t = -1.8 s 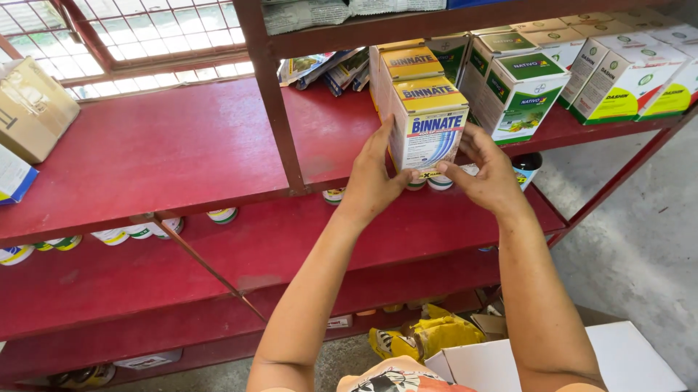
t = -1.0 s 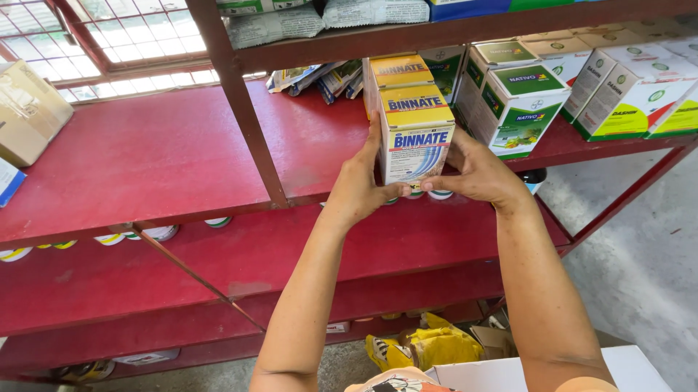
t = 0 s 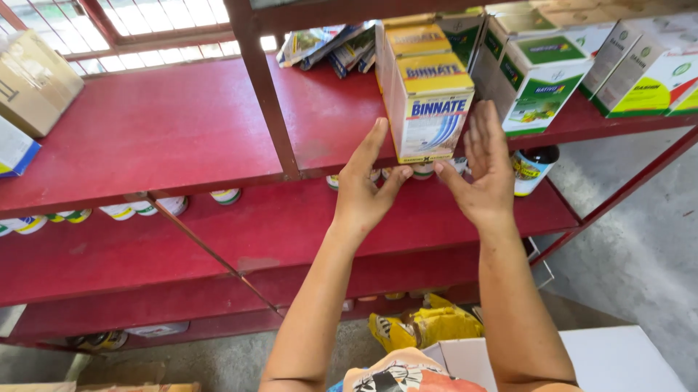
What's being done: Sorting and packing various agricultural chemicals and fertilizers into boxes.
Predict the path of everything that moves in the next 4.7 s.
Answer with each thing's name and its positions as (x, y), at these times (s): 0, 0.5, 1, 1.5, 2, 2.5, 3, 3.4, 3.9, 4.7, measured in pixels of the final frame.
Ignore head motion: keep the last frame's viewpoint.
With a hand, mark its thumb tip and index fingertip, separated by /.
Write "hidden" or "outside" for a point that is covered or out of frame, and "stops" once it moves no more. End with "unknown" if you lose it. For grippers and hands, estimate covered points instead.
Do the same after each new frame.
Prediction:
left hand: (407, 170)/(380, 120) (358, 202)/(342, 168) (205, 253)/(184, 228) (11, 353)/outside outside outside outside outside outside outside
right hand: (430, 171)/(480, 105) (377, 206)/(443, 168) (237, 252)/(266, 199) (61, 333)/(53, 266) outside outside outside outside outside outside

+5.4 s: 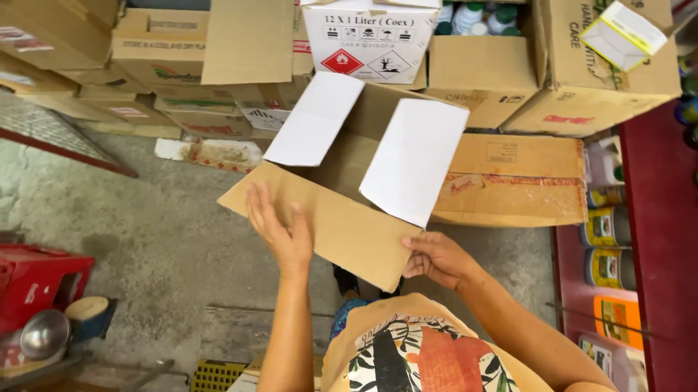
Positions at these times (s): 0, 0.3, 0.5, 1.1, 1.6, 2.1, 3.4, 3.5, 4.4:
white carton with black diamond mark: (354, 169) (358, 157) (360, 155) (372, 165) (373, 160) (367, 160) (157, 110) (149, 94) (145, 16)
left hand: (298, 201)/(263, 182) (316, 215)/(261, 183) (404, 200)/(347, 157) (365, 253)/(348, 215) (335, 245)/(304, 206) (331, 239)/(308, 207) (28, 174)/outside (20, 139)/outside (23, 11)/outside
right hand: (410, 235)/(402, 243) (426, 222)/(433, 229) (452, 142)/(464, 139) (453, 178)/(462, 179) (499, 181)/(498, 174) (408, 215)/(417, 179) (157, 140)/(165, 95) (149, 113)/(159, 75) outside

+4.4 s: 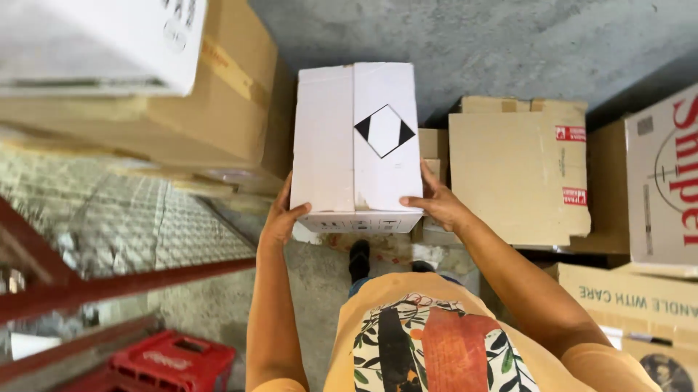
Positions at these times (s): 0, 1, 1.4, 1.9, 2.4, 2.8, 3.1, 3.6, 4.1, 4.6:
brown carton of assorted sachets: (633, 327) (633, 327) (633, 327) (633, 327) (635, 332) (681, 372) (636, 352) (665, 363) (627, 351) (624, 352)
left hand: (313, 207)/(297, 172) (496, 274)/(519, 255) outside (578, 371)/(590, 346) (611, 344)/(601, 332) outside (625, 380)/(644, 371) (628, 359)/(630, 343) (546, 330)/(556, 295) (525, 310)/(512, 274)
right hand: (402, 203)/(420, 159) (472, 292)/(503, 273) outside outside (597, 386)/outside outside outside (627, 391)/(660, 388) outside outside

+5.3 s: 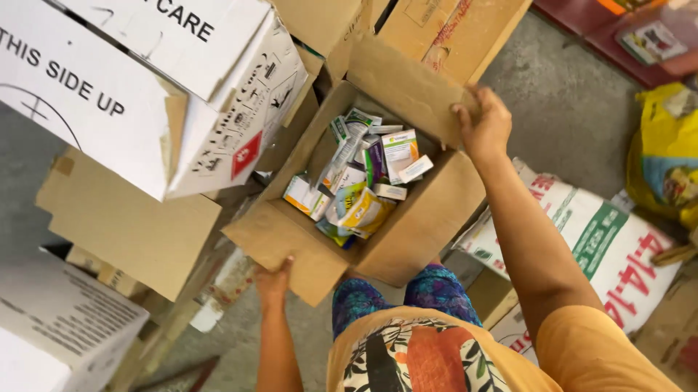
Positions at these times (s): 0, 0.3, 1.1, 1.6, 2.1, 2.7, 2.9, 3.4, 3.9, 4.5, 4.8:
brown carton of assorted sachets: (362, 174) (365, 185) (371, 181) (367, 178) (425, 213) (411, 201) (373, 181) (375, 190) stops
left hand: (291, 258)/(261, 256) (350, 233)/(322, 208) (353, 235)/(337, 210) (336, 224)/(312, 194) (359, 229)/(362, 193) (333, 198)/(329, 190) (303, 176)/(299, 168) (338, 213)/(328, 191) (367, 237)/(363, 217) (383, 200)/(379, 178) (370, 198)/(369, 174)
right hand: (459, 109)/(474, 91) (443, 146)/(438, 134) (376, 229)/(377, 204) (385, 249)/(385, 244) (448, 285)/(438, 279) (446, 278)/(437, 271) (412, 253)/(405, 249) (400, 264)/(400, 253) (396, 254)/(392, 229) (387, 216)/(386, 195) (382, 230)/(380, 198)

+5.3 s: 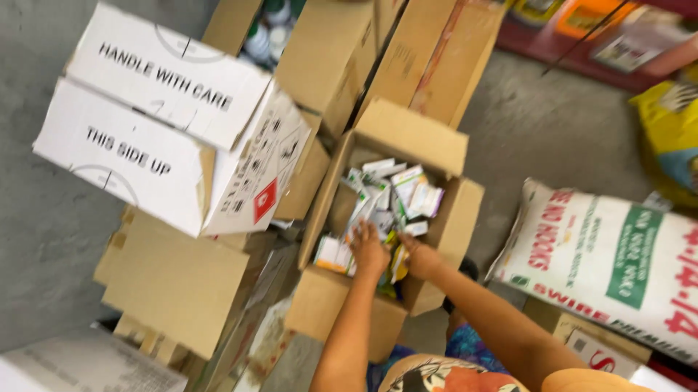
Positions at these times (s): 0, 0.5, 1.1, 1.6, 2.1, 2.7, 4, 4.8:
left hand: (388, 246)/(369, 223) (468, 213)/(446, 191) (526, 106)/(503, 81) outside outside outside outside outside
right hand: (407, 262)/(402, 232) (502, 233)/(497, 198) (538, 118)/(535, 72) (488, 4)/outside outside outside outside outside

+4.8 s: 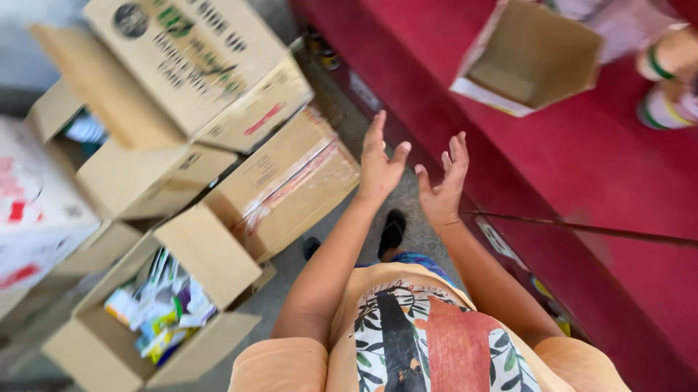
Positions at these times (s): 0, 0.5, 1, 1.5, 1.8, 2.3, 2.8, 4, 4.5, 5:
white and green SKAR 70 WP sachets: hidden hidden hidden hidden (150, 277) (138, 279) (146, 261) (480, 213) (545, 94) (533, 41)
left hand: (407, 144)/(380, 112) (238, 249)/(204, 232) (161, 314)/(130, 315) (176, 298)/(154, 296) (180, 294)/(166, 286) (147, 297)/(147, 286) (95, 279)/(108, 266) (448, 197)/(443, 197) (521, 62)/(521, 54) (512, 24)/(518, 14)
right hand: (421, 168)/(459, 138) (246, 239)/(239, 208) (157, 310)/(125, 292) (163, 303)/(148, 294) (179, 298)/(158, 290) (159, 297)/(135, 285) (169, 257)/(164, 245) (520, 232)/(529, 220) (590, 105)/(602, 93) (566, 42)/(574, 28)

